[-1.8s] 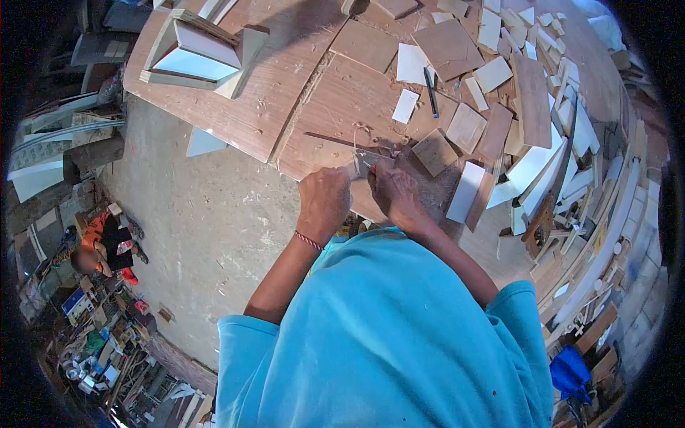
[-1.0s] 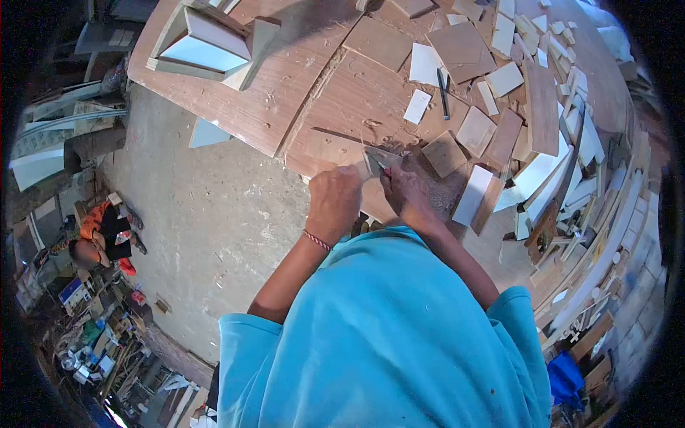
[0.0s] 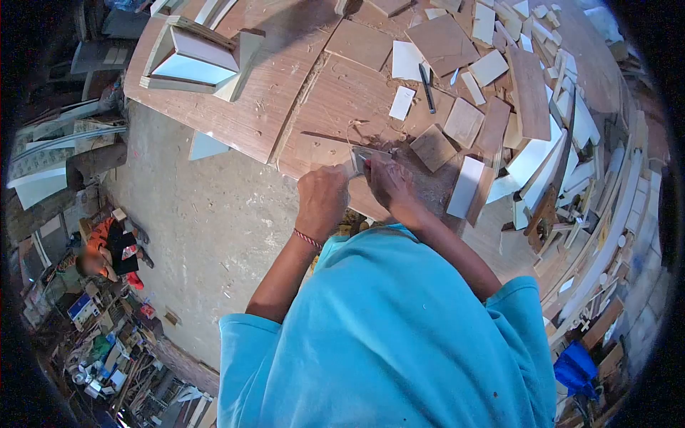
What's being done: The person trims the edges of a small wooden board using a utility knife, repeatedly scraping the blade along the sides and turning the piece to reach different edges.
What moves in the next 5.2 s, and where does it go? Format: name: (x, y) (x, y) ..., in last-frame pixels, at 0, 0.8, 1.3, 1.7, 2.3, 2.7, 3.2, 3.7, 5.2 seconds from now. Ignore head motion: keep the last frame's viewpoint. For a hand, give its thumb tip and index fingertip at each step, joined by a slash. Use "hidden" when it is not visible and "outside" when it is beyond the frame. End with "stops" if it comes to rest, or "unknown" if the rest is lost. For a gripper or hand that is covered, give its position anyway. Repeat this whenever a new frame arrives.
small wooden board: (342, 170) (334, 179) (330, 186) (327, 177) (330, 177) (331, 174) (329, 172) (337, 182) (311, 159)
red utility knife: (368, 164) (373, 162) (384, 172) (378, 171) (366, 161) (366, 163) (372, 166) (369, 161) (366, 154)
left hand: (339, 179)/(339, 179) (349, 197)/(345, 185) (347, 199)/(342, 186) (341, 189)/(339, 187) (343, 188)/(341, 186) (339, 187)/(338, 187) (339, 184)/(338, 186) (351, 193)/(350, 187) (310, 156)/(300, 149)
right hand: (368, 164)/(374, 163) (373, 165)/(378, 166) (384, 176)/(392, 175) (379, 175)/(388, 175) (370, 164)/(376, 164) (368, 167)/(374, 167) (374, 168)/(382, 170) (372, 168)/(377, 167) (372, 162)/(373, 161)

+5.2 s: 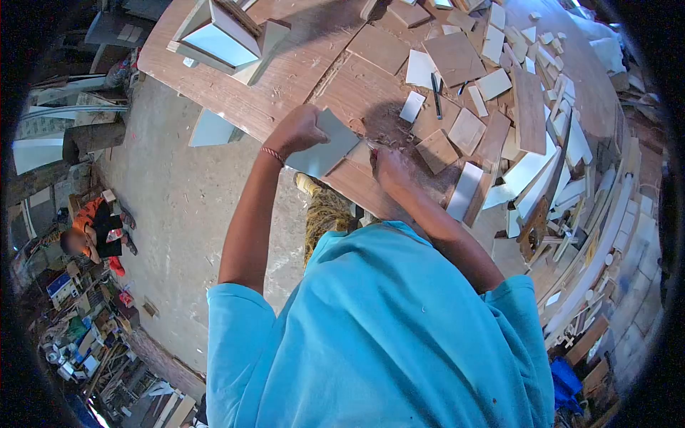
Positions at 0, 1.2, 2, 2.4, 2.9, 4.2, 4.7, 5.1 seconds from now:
small wooden board: (326, 144) (348, 176) (355, 161) (341, 164) (337, 145) (329, 153) (338, 150) (340, 151)
red utility knife: (374, 151) (372, 151) (380, 161) (389, 186) (388, 151) (379, 162) stops
left hand: (326, 141)/(316, 133) (361, 188)/(358, 177) (346, 158)/(339, 160) (353, 186)/(349, 161) (353, 182)/(352, 143) (313, 152)/(307, 146) (320, 157)/(324, 141) (325, 158)/(326, 147)
right hand: (379, 158)/(380, 158) (374, 155)/(379, 158) (377, 152)/(381, 157) (376, 160)/(380, 178) (366, 152)/(374, 154) (376, 169)/(384, 161) (374, 172)/(383, 166) (373, 172)/(380, 167)

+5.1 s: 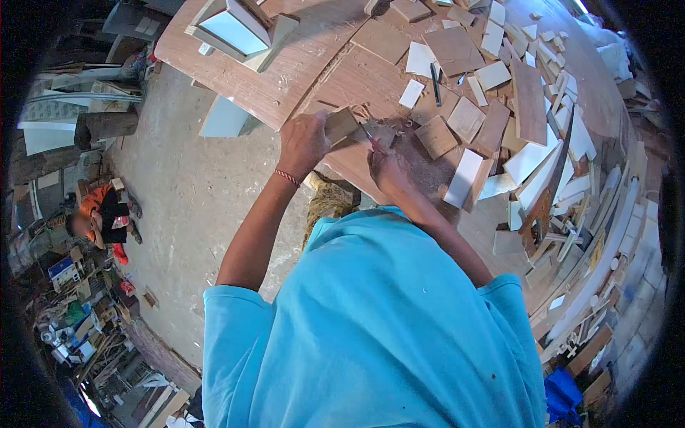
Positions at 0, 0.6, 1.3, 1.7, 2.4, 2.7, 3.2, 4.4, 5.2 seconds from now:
small wooden board: (337, 126) (340, 128) (340, 127) (338, 127) (338, 126) (338, 125) (339, 128) (347, 142) (332, 142)
red utility knife: (375, 146) (374, 142) (374, 143) (373, 143) (372, 143) (370, 145) (371, 144) (396, 142) (382, 153)
left hand: (323, 132)/(324, 122) (324, 133)/(323, 127) (323, 134)/(327, 122) (320, 134)/(324, 121) (320, 134)/(323, 120) (323, 133)/(325, 120) (325, 135)/(324, 126) (343, 149)/(318, 111) (333, 160)/(341, 140)
right hand: (371, 153)/(378, 149) (371, 154)/(376, 144) (371, 153)/(376, 146) (368, 156)/(373, 147) (370, 152)/(375, 144) (367, 151)/(373, 143) (369, 152)/(377, 150) (380, 140)/(389, 145) (377, 138)/(380, 153)

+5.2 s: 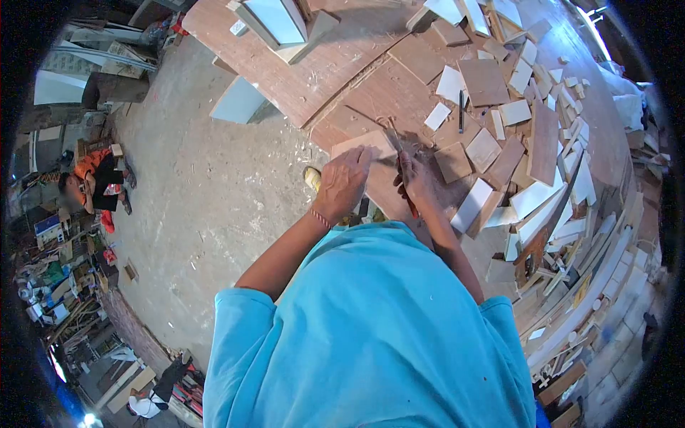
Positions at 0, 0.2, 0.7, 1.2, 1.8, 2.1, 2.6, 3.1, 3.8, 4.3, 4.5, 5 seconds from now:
small wooden board: (361, 151) (363, 147) (368, 145) (367, 137) (368, 131) (368, 132) (363, 141) (369, 131) (374, 128) stops
red utility knife: (402, 169) (403, 161) (406, 158) (407, 162) (406, 162) (405, 159) (406, 166) (406, 155) (403, 149) (405, 143) (401, 138) (401, 163)
left hand: (359, 169)/(370, 151) (358, 170)/(373, 149) (374, 162)/(375, 151) (369, 154)/(369, 147) (366, 148)/(365, 144) (365, 148)/(367, 142) (365, 156)/(367, 145) (367, 145)/(375, 136) (370, 139)/(379, 130) (375, 136)/(380, 130) (372, 131)/(376, 127) (369, 131)/(369, 129)
right hand: (401, 154)/(399, 169) (407, 137)/(397, 152) (407, 160)/(409, 157) (402, 162)/(409, 166) (399, 163)/(406, 166) (398, 157)/(406, 164) (397, 161)/(406, 167) (407, 151)/(406, 162) (403, 148)/(403, 153) (405, 143)/(403, 148) (399, 138)/(400, 144) (397, 159)/(403, 174)

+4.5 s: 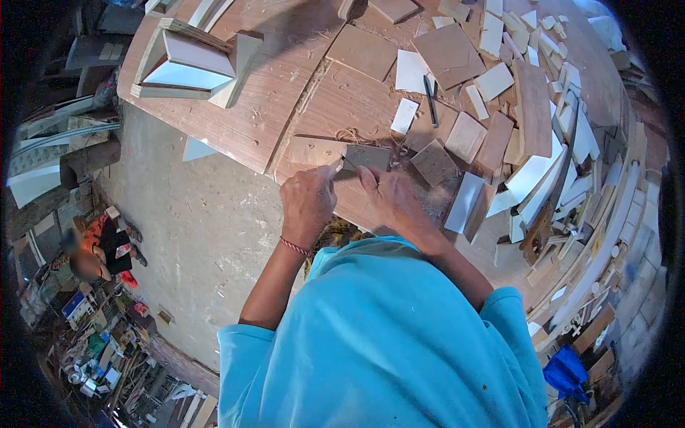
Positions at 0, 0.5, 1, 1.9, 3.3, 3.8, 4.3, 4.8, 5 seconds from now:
small wooden board: (333, 168) (332, 168) (327, 177) (327, 177) (326, 186) (325, 184) (326, 179) stops
red utility knife: (364, 172) (374, 189) (378, 189) (369, 171) (374, 180) (374, 174) (369, 168) (367, 164) (373, 174)
left hand: (329, 178)/(332, 170) (325, 178)/(325, 176) (331, 193)/(331, 185) (331, 189)/(330, 188) (334, 204)/(333, 190) (332, 198)/(333, 193) (332, 193)/(331, 187) (337, 200)/(337, 195) (334, 198)/(335, 191)
right hand: (360, 177)/(366, 176) (368, 189)/(380, 199) (373, 189)/(381, 190) (364, 174)/(374, 173) (372, 184)/(383, 184) (370, 177)/(381, 178) (366, 170)/(377, 169) (366, 166)/(372, 170) (368, 177)/(376, 179)

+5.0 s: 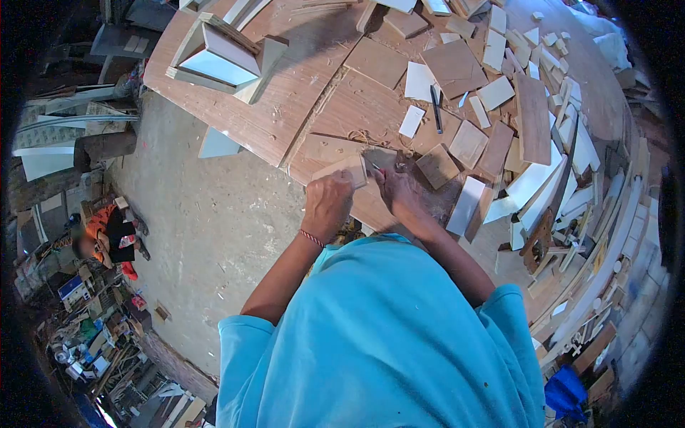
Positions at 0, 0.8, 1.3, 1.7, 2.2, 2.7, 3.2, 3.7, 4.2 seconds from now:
small wooden board: (340, 172) (349, 164) (343, 155) (340, 156) (343, 155) (343, 156) (348, 159) (351, 162) (337, 152)
red utility knife: (380, 171) (374, 167) (366, 188) (372, 163) (365, 156) (364, 157) (367, 157) (371, 164) (363, 157)
left hand: (342, 188)/(344, 181) (338, 168)/(334, 165) (339, 161)/(331, 160) (336, 162)/(328, 159) (333, 165)/(331, 162) (333, 164)/(331, 163) (336, 165)/(331, 160) (336, 168)/(333, 161) (329, 158)/(330, 146)
right hand: (375, 173)/(383, 177) (371, 173)/(378, 174) (366, 189)/(375, 194) (370, 168)/(380, 173) (365, 163)/(376, 166) (365, 162)/(372, 167) (366, 164)/(375, 166) (366, 166)/(371, 162) (365, 163)/(374, 167)

